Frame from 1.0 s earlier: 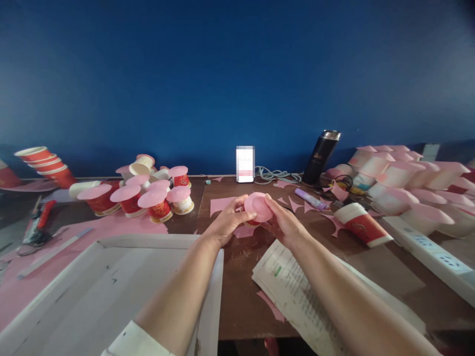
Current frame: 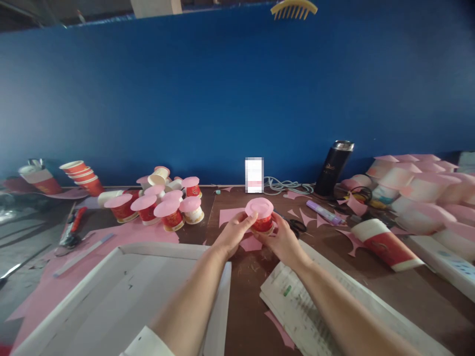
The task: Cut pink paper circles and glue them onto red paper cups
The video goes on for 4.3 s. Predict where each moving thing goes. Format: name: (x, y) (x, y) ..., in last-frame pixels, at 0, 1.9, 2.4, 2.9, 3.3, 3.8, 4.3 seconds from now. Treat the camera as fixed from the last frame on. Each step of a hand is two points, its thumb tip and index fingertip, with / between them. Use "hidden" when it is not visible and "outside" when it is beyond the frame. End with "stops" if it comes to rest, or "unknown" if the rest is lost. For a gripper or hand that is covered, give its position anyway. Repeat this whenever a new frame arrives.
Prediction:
red paper cup with pink circle top: (260, 215) (187, 171) stops
left hand: (257, 214)/(260, 213) (199, 175)/(188, 177) unknown
right hand: (257, 232)/(264, 212) (256, 234)/(251, 234) (256, 234)/(251, 234) (255, 234)/(251, 234) (255, 237)/(251, 235) stops

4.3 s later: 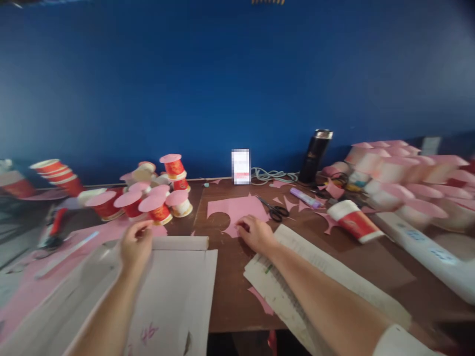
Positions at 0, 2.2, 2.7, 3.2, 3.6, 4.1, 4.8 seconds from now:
red paper cup: (346, 215) (331, 203) (324, 196) (270, 178) (225, 188) (228, 190) (235, 192)
short stack of red paper cups: (361, 226) (348, 217) (344, 219) (345, 210) stops
left hand: (152, 227)/(153, 223) (319, 206)/(322, 207) (331, 199)/(313, 197) (259, 185)/(259, 188) (217, 200)/(220, 197) (219, 204)/(219, 203) (232, 206)/(234, 207)

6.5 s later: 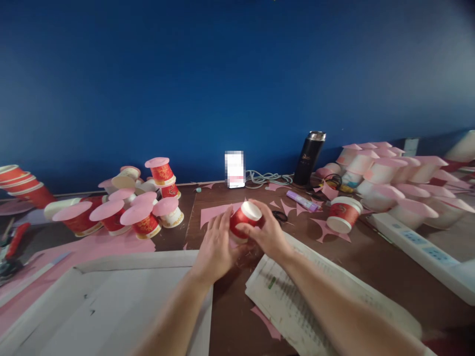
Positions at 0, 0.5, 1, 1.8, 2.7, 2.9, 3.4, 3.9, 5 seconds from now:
red paper cup: (245, 220) (206, 209) (160, 204) (223, 210) (237, 218) stops
white marker with orange end: hidden hidden hidden hidden hidden hidden hidden (298, 197) (257, 212)
orange marker cap: hidden hidden hidden hidden hidden hidden hidden (292, 193) (272, 193)
left hand: (242, 239)/(234, 208) (222, 214)/(204, 205) (181, 205)/(156, 201) (232, 220)/(213, 204) (238, 229)/(227, 207) (262, 255)/(266, 239) (278, 293)/(275, 279) (278, 295)/(278, 278) (226, 226)/(224, 211)
right hand: (238, 225)/(249, 202) (268, 200)/(267, 199) (253, 222)/(247, 220) (243, 234)/(238, 236) (288, 185)/(281, 193) (292, 180)/(288, 187) unknown

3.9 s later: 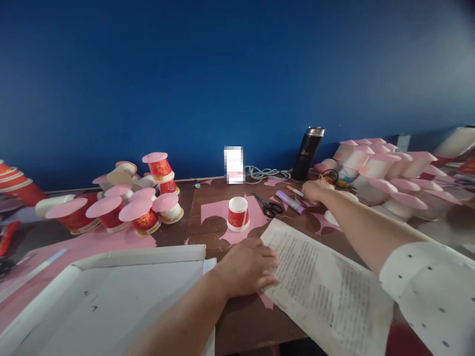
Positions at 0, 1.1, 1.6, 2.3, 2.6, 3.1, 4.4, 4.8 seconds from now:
white marker with orange end: (296, 192) (259, 206) (246, 231) (259, 203) (296, 183) (272, 205) (254, 211) (255, 213)
orange marker cap: (290, 188) (273, 187) (222, 220) (241, 236) (249, 243) (263, 254) hidden hidden
left hand: (280, 285)/(278, 269) (229, 220)/(226, 205) (219, 209)/(222, 220) (248, 225)/(247, 241) (252, 230)/(247, 245) (264, 257)/(261, 258) (232, 216)/(219, 200) (238, 216)/(221, 200)
right hand: (301, 198)/(304, 195) (254, 205)/(249, 212) (248, 221)/(235, 220) (251, 209)/(243, 219) (287, 183)/(278, 194) (255, 205)/(262, 190) (239, 219)/(247, 199) (240, 220)/(247, 197)

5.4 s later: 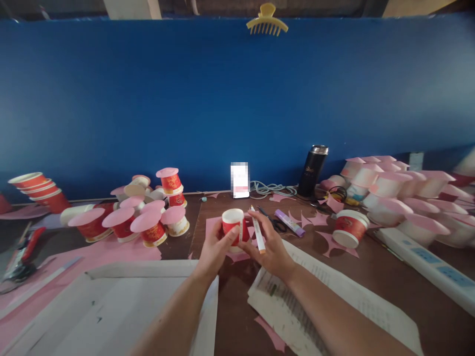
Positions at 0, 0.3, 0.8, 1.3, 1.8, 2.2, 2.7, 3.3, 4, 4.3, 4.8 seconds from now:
red paper cup: (235, 225) (228, 224) (231, 224) (232, 225) (238, 215) (235, 218) (227, 219) (231, 230) (239, 223) (237, 221) (233, 216)
white marker with orange end: (258, 232) (273, 228) (268, 234) (259, 238) (266, 233) (263, 237) (265, 228) (253, 229) (256, 222) (257, 216) (270, 228)
left hand: (237, 227)/(235, 218) (219, 217)/(227, 217) (222, 217)/(228, 217) (223, 219)/(234, 221) (246, 236)/(243, 216) (237, 233)/(236, 230) (239, 235)/(238, 230) (245, 241)/(246, 246) (229, 225)/(231, 229) (228, 226)/(228, 230) (225, 226)/(226, 227)
right hand: (243, 242)/(250, 213) (262, 224)/(259, 210) (257, 230)/(254, 218) (247, 238)/(245, 228) (254, 231)/(253, 223) (254, 233)/(249, 227) (242, 243)/(254, 214) (234, 261)/(249, 210) (237, 244)/(253, 206) (243, 240)/(263, 201) (260, 226)/(255, 216)

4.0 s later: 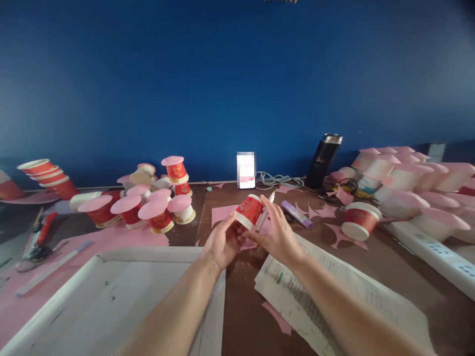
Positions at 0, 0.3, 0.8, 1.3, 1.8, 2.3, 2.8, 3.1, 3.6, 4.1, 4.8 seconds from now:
red paper cup: (249, 213) (245, 210) (242, 205) (244, 207) stops
white marker with orange end: (265, 213) (266, 207) (281, 219) (276, 228) (275, 229) (275, 229) (274, 228) (274, 227) (275, 228) (273, 227) (270, 230)
left hand: (237, 214)/(239, 219) (236, 215)/(236, 219) (232, 216)/(233, 216) (239, 218)/(237, 220) (245, 219)/(243, 221) stops
right hand: (245, 233)/(261, 196) (251, 229)/(272, 191) (270, 216)/(265, 206) (260, 225)/(256, 217) (259, 225)/(255, 218) (258, 225)/(255, 218) (258, 224)/(254, 217) (259, 224)/(254, 218) (258, 224)/(254, 218) (257, 225)/(253, 220) (255, 227)/(251, 224)

